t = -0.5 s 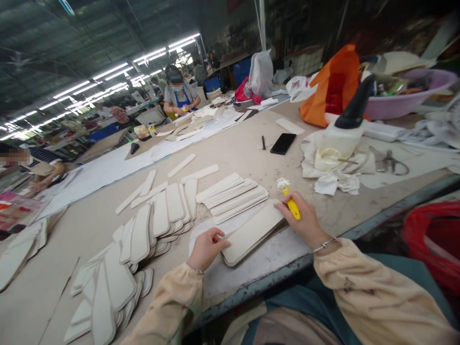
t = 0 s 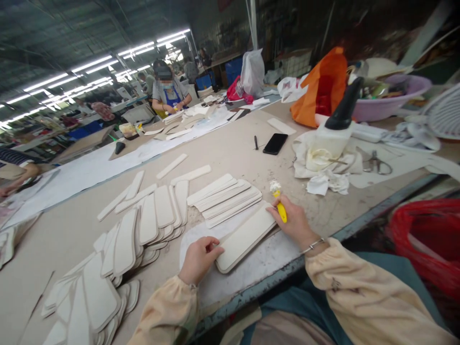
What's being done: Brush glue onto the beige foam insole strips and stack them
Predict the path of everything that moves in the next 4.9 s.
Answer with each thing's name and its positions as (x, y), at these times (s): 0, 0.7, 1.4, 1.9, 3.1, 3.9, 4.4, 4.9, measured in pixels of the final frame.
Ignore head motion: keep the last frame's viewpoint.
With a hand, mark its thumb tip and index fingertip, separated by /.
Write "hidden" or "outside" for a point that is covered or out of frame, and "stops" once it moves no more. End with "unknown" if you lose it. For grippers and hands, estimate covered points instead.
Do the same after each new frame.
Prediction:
yellow glue brush: (280, 208) (253, 232) (284, 213) (300, 202) (331, 196) (304, 211) (303, 207) (303, 204)
off-white foam strip: (245, 237) (246, 238) (249, 237) (257, 232) (315, 263) (284, 256) (125, 268) (75, 283)
beige insole base piece: (247, 243) (247, 243) (247, 243) (255, 236) (304, 259) (286, 254) (135, 265) (80, 283)
left hand: (221, 248)/(219, 245) (221, 246)/(221, 246) (220, 246)/(220, 247) (224, 243)/(222, 229) (298, 284)/(295, 281) (279, 285)/(281, 275) (125, 272)/(141, 263) (114, 273)/(110, 272)
right hand: (270, 208)/(274, 207) (250, 241)/(251, 238) (275, 215)/(279, 212) (281, 205)/(294, 202) (313, 200)/(323, 198) (290, 212)/(301, 209) unknown

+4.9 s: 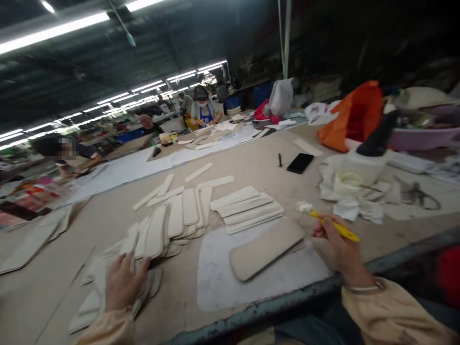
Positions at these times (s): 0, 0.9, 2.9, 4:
yellow glue brush: (332, 224) (269, 247) (356, 217) (295, 248)
off-white foam strip: (126, 253) (138, 250) stops
beige insole base piece: (128, 255) (139, 252) stops
left hand: (150, 254)/(147, 253) (249, 277)/(236, 247) (246, 275)/(235, 245) (245, 272)/(235, 245)
right hand: (327, 218)/(321, 219) (264, 241)/(262, 250) (349, 211)/(340, 214) (287, 247)/(284, 240)

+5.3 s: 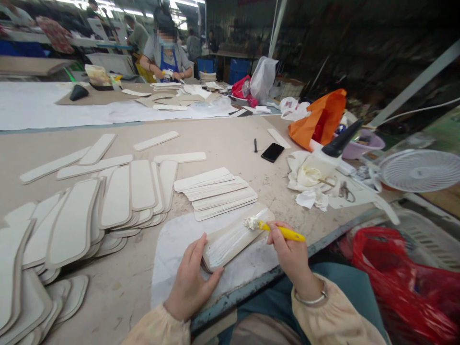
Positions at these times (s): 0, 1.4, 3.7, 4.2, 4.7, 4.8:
yellow glue brush: (277, 230) (283, 248) (321, 235) (341, 238) (331, 236) (332, 235)
right hand: (271, 228)/(267, 229) (275, 248)/(270, 240) (313, 230)/(301, 225) (333, 236)/(325, 227) (325, 234)/(321, 224) (324, 235)/(321, 224)

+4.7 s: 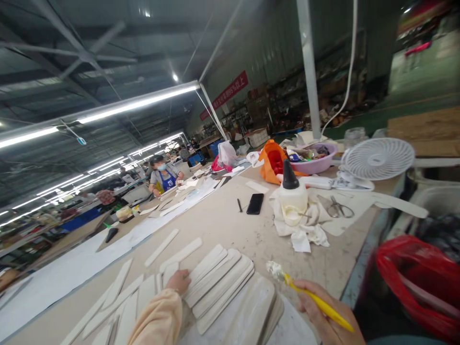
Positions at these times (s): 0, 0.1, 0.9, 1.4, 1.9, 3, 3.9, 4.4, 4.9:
yellow glue brush: (313, 300) (311, 299) (297, 293) (279, 309) (277, 307) (283, 293) (282, 288) (256, 330) (265, 318)
off-white foam strip: (206, 265) (207, 264) (233, 320) (242, 325) (242, 334) (241, 339) (240, 342) (238, 344) outside
left hand: (193, 274)/(190, 269) (191, 276)/(189, 271) (203, 338)/outside outside/(203, 344) outside outside outside unknown
right hand: (306, 300)/(296, 287) (303, 302)/(295, 288) (285, 308)/(288, 295) (257, 311)/(276, 298) (258, 313)/(273, 301) (266, 290)/(278, 287) (270, 287)/(274, 283) (248, 342)/(250, 338) (259, 321)/(258, 318)

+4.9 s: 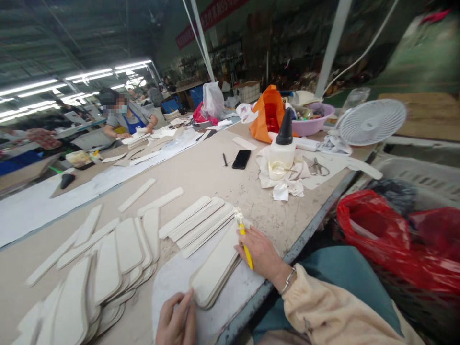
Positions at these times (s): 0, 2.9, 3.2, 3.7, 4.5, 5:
yellow glue brush: (245, 244) (254, 244) (262, 247) stops
beige insole base piece: (217, 267) (215, 277) (223, 270) (233, 266) (230, 265) (213, 263)
off-white foam strip: (218, 265) (217, 278) (226, 272) (234, 265) (231, 265) (213, 263)
left hand: (193, 306)/(195, 291) (185, 280)/(175, 269) (185, 243)/(176, 224) (214, 237)/(211, 229) (204, 237)/(209, 228) (185, 241)/(189, 226)
right hand: (240, 247)/(239, 245) (241, 257)/(249, 248) (246, 259)/(257, 251) (252, 252)/(261, 245) (252, 253)/(264, 247) (250, 260)/(260, 248)

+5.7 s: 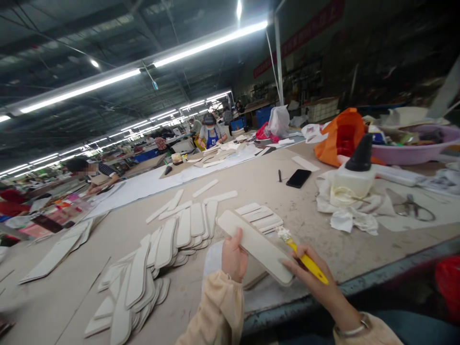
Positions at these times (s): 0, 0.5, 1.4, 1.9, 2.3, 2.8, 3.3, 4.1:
yellow glue brush: (304, 259) (296, 271) (294, 277) (302, 274) (308, 272) (313, 264) (281, 262) (298, 232)
beige insole base piece: (256, 249) (251, 252) (250, 254) (202, 257) (140, 271) (144, 271) (144, 271) hidden
off-white foam strip: (256, 247) (251, 250) (249, 252) (201, 255) (139, 269) (143, 268) (143, 268) hidden
left hand: (242, 226)/(241, 222) (238, 229)/(235, 228) (242, 233)/(240, 231) (191, 244)/(195, 241) (138, 247)/(136, 247) (243, 287)/(233, 257) (249, 285)/(237, 254) (248, 282)/(239, 254)
right hand: (288, 263)/(299, 260) (279, 273)/(291, 272) (281, 278)/(292, 277) unknown

